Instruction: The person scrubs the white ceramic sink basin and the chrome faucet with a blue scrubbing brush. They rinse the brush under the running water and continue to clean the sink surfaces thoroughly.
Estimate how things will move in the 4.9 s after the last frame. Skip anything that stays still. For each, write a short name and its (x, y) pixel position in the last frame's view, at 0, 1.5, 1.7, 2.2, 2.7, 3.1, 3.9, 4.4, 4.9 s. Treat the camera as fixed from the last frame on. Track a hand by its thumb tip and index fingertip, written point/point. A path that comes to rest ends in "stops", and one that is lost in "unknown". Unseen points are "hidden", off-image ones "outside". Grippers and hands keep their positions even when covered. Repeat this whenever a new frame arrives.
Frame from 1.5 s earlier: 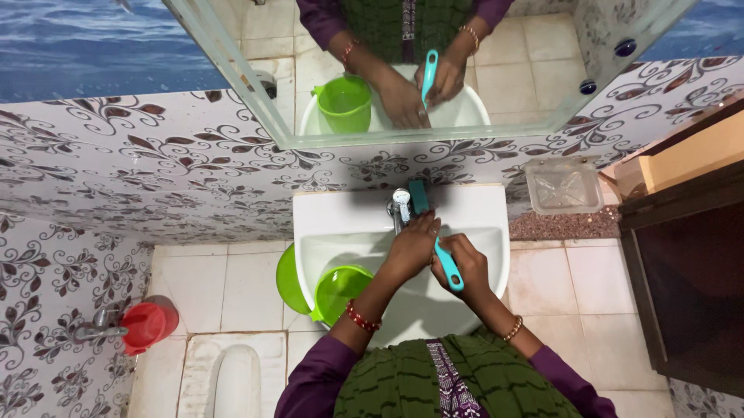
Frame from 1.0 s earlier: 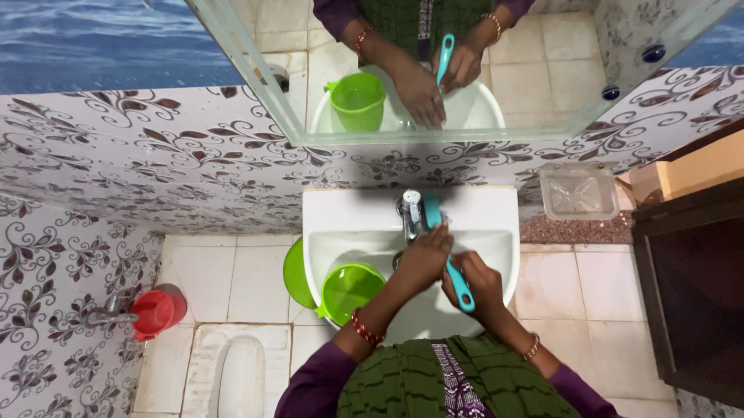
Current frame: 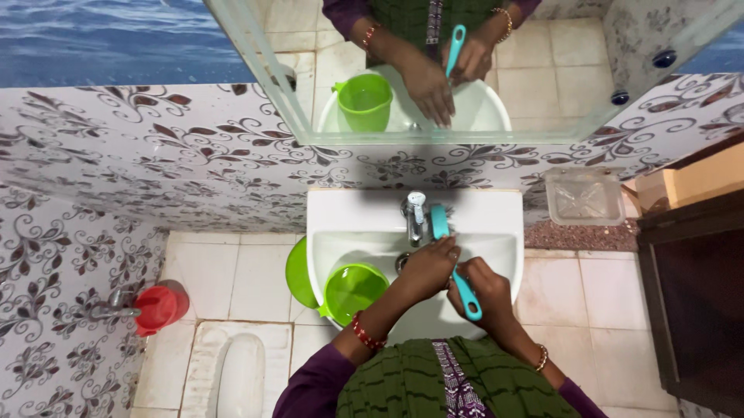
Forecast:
turquoise scrubbing brush: (452, 265) (447, 236) (447, 250) (447, 236) (449, 246) (453, 267) (448, 243) (449, 258) (451, 268)
left hand: (445, 281)/(453, 250) (446, 242)/(449, 224) (447, 250)/(451, 232) (444, 241)/(447, 225) (449, 246)/(452, 230) (447, 286)/(453, 255) (446, 249)/(451, 230) (444, 268)/(452, 241) (444, 283)/(451, 253)
right hand: (452, 281)/(460, 270) (450, 259)/(456, 245) (449, 270)/(455, 256) (448, 257)/(454, 244) (451, 266)/(457, 253) (455, 286)/(460, 273) (449, 262)/(456, 251) (451, 277)/(458, 264) (453, 288)/(459, 274)

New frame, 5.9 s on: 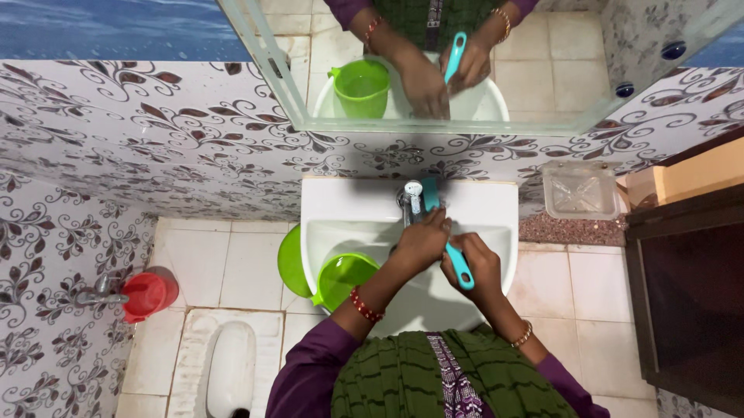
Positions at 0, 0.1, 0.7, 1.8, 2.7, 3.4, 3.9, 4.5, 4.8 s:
turquoise scrubbing brush: (444, 235) (447, 254) (444, 248) (441, 222) (448, 264) (443, 258) (447, 255) (442, 250) (440, 225)
left hand: (440, 244)/(445, 219) (442, 260)/(449, 239) (440, 250)/(447, 231) (435, 236)/(440, 212) (442, 277)/(447, 251) (437, 264)/(444, 240) (440, 265)/(446, 242) (434, 264)/(441, 235) (432, 239)/(440, 212)
right hand: (445, 256)/(452, 243) (447, 272)/(454, 258) (443, 265)/(451, 252) (442, 244)/(450, 231) (451, 281)/(456, 267) (447, 275)/(453, 260) (448, 274)/(455, 259) (444, 268)/(450, 254) (442, 246)/(450, 232)

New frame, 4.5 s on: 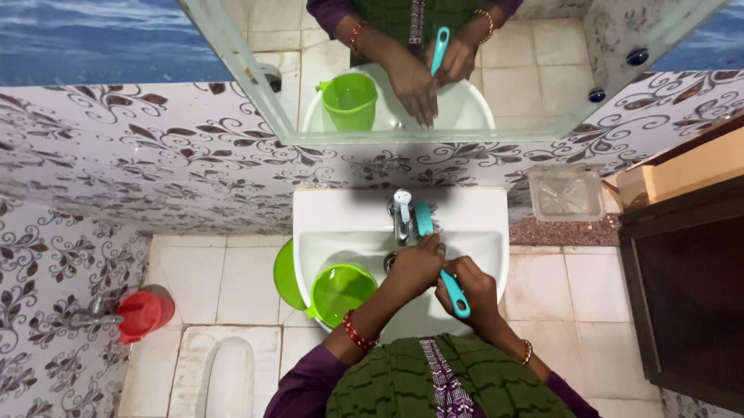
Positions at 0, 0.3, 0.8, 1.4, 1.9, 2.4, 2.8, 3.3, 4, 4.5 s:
turquoise scrubbing brush: (438, 262) (436, 237) (440, 252) (440, 251) (440, 268) (444, 276) (437, 247) (436, 246) (505, 249) (455, 268)
left hand: (432, 277)/(438, 248) (429, 251)/(436, 224) (437, 257)/(445, 232) (438, 254)/(445, 228) (435, 281)/(442, 251) (440, 288)/(445, 262) (435, 250)/(439, 230) (433, 249)/(438, 229) (457, 289)/(447, 248) (449, 286)/(460, 265)
right hand: (441, 281)/(446, 267) (438, 259)/(445, 245) (443, 273)/(451, 258) (443, 273)/(450, 257) (444, 289)/(451, 276) (447, 297)/(453, 281) (439, 270)/(446, 254) (438, 270)/(444, 255) (497, 270)/(509, 258) (451, 289)/(460, 274)

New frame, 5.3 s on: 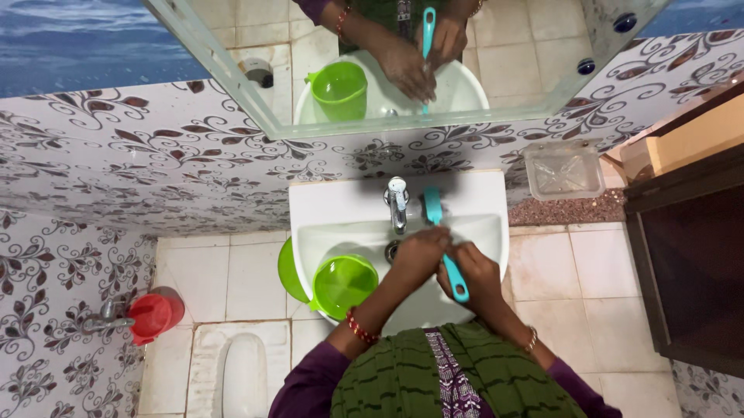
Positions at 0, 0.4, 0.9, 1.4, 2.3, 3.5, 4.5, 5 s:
turquoise scrubbing brush: (443, 247) (436, 247) (432, 227) (432, 228) (438, 253) (436, 241) (432, 223) (432, 238)
left hand: (439, 247)/(446, 238) (433, 247)/(436, 241) (430, 229)/(432, 222) (429, 233)/(432, 222) (436, 254)/(439, 244) (431, 244)/(437, 233) (430, 227)/(435, 216) (429, 242)/(435, 227)
right hand: (440, 266)/(448, 251) (436, 270)/(442, 252) (433, 251)/(441, 237) (434, 249)/(440, 234) (440, 275)/(445, 259) (437, 260)/(445, 245) (435, 247)/(442, 231) (433, 262)/(441, 245)

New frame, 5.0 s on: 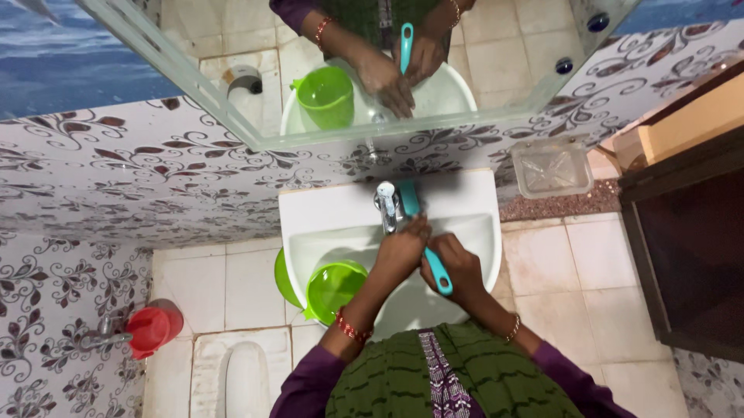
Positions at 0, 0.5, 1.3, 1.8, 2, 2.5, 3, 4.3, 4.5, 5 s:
turquoise scrubbing brush: (422, 238) (426, 250) (428, 238) (426, 257) (423, 229) (429, 246) (430, 257) (428, 248) (423, 228) (424, 232)
left hand: (420, 242)/(426, 227) (423, 253)/(430, 242) (423, 245)/(433, 229) (425, 263)/(432, 248) (420, 239)/(425, 223) (426, 252)/(435, 238) (429, 264)/(438, 247) (425, 258)/(433, 239) (421, 235)/(428, 218) (422, 244)/(430, 219)
right hand: (424, 262)/(430, 245) (427, 274)/(432, 257) (428, 259)/(433, 244) (428, 279)/(432, 261) (423, 251)/(429, 237) (428, 266)/(432, 250) (430, 277)/(435, 262) (430, 267)/(433, 252) (423, 249)/(429, 235) (425, 256)/(429, 241)

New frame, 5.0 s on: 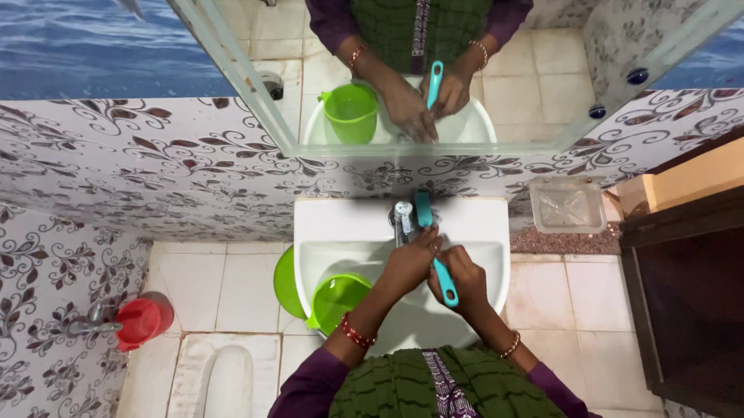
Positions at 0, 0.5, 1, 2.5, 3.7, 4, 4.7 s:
turquoise scrubbing brush: (434, 250) (440, 268) (437, 283) (433, 248) (436, 249) (436, 281) (438, 273)
left hand: (429, 261)/(439, 237) (435, 278)/(447, 254) (432, 292)/(444, 272) (431, 252)/(436, 239) (433, 253)/(439, 238) (435, 284)/(442, 268) (435, 277)/(443, 259)
right hand: (434, 273)/(440, 259) (439, 289)/(445, 273) (437, 304)/(443, 289) (432, 267)/(438, 255) (435, 271)/(441, 257) (436, 304)/(441, 287) (438, 292)/(443, 277)

